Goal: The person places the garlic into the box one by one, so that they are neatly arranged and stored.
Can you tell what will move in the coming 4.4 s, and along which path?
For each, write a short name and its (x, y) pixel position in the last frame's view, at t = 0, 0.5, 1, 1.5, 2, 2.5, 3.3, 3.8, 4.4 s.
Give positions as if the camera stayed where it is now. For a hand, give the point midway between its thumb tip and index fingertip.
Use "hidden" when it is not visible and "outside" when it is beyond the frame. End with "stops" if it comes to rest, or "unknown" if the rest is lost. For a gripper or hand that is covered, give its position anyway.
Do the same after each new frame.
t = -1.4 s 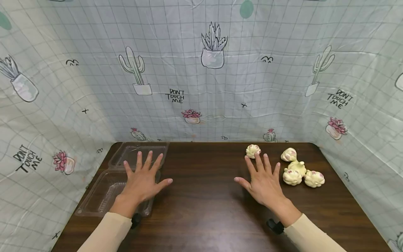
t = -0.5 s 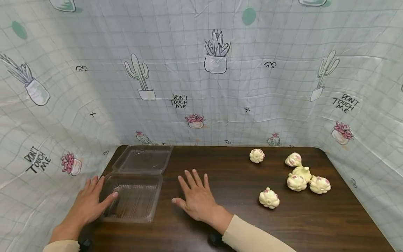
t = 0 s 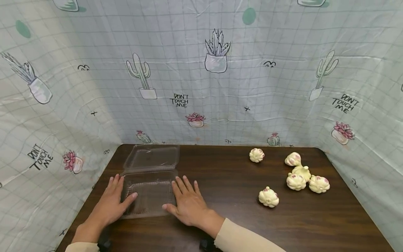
clear plastic clamshell box: (150, 181) (184, 179) (210, 180) stops
left hand: (134, 184) (170, 182) (195, 181) (196, 181) (191, 179) (186, 179) stops
right hand: (171, 191) (206, 190) (232, 188) (236, 188) stops

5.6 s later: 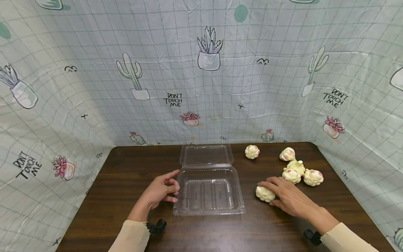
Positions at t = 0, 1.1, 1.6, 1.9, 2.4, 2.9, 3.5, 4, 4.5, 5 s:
garlic bulb: (265, 193) (262, 184) (261, 182) (263, 182) (261, 183) (258, 182) (254, 177) (244, 175) (227, 173) (207, 176)
right hand: (264, 193) (259, 182) (257, 181) (258, 181) (256, 181) (254, 179) (253, 176) (244, 173) (229, 168) (210, 171)

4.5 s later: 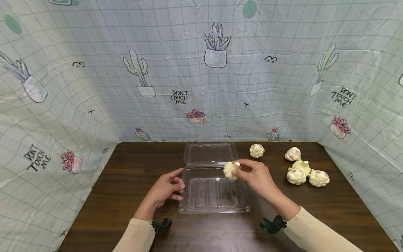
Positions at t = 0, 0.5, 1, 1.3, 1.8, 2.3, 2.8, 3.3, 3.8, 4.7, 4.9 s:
garlic bulb: (232, 171) (212, 173) (199, 179) (197, 181) stops
right hand: (234, 166) (214, 169) (200, 175) (198, 177) (198, 178) (197, 179) (197, 178) (204, 173) (224, 165) (256, 146) (256, 146)

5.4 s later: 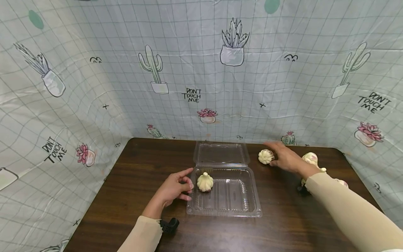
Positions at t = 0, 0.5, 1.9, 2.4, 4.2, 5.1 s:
garlic bulb: (266, 157) (262, 157) (264, 157) (263, 159) (251, 167) (233, 174)
right hand: (266, 153) (261, 156) (260, 157) (258, 159) (251, 163) (233, 169)

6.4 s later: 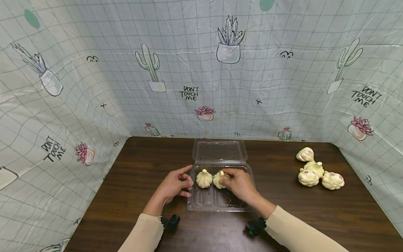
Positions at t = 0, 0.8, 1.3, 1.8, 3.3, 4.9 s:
garlic bulb: (308, 178) (308, 178) (308, 178) (308, 178) (295, 176) (289, 175)
right hand: (221, 175) (222, 173) (231, 166) (270, 160) (298, 177) (284, 171)

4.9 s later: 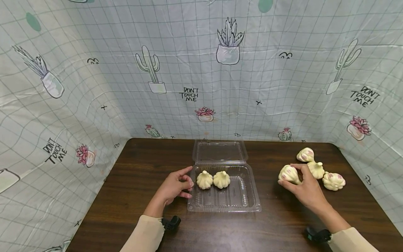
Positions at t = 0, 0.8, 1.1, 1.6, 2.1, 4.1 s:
garlic bulb: (289, 175) (284, 172) (281, 171) (275, 176) (271, 177) (238, 178)
right hand: (285, 171) (281, 171) (278, 170) (275, 171) (273, 171) (239, 174)

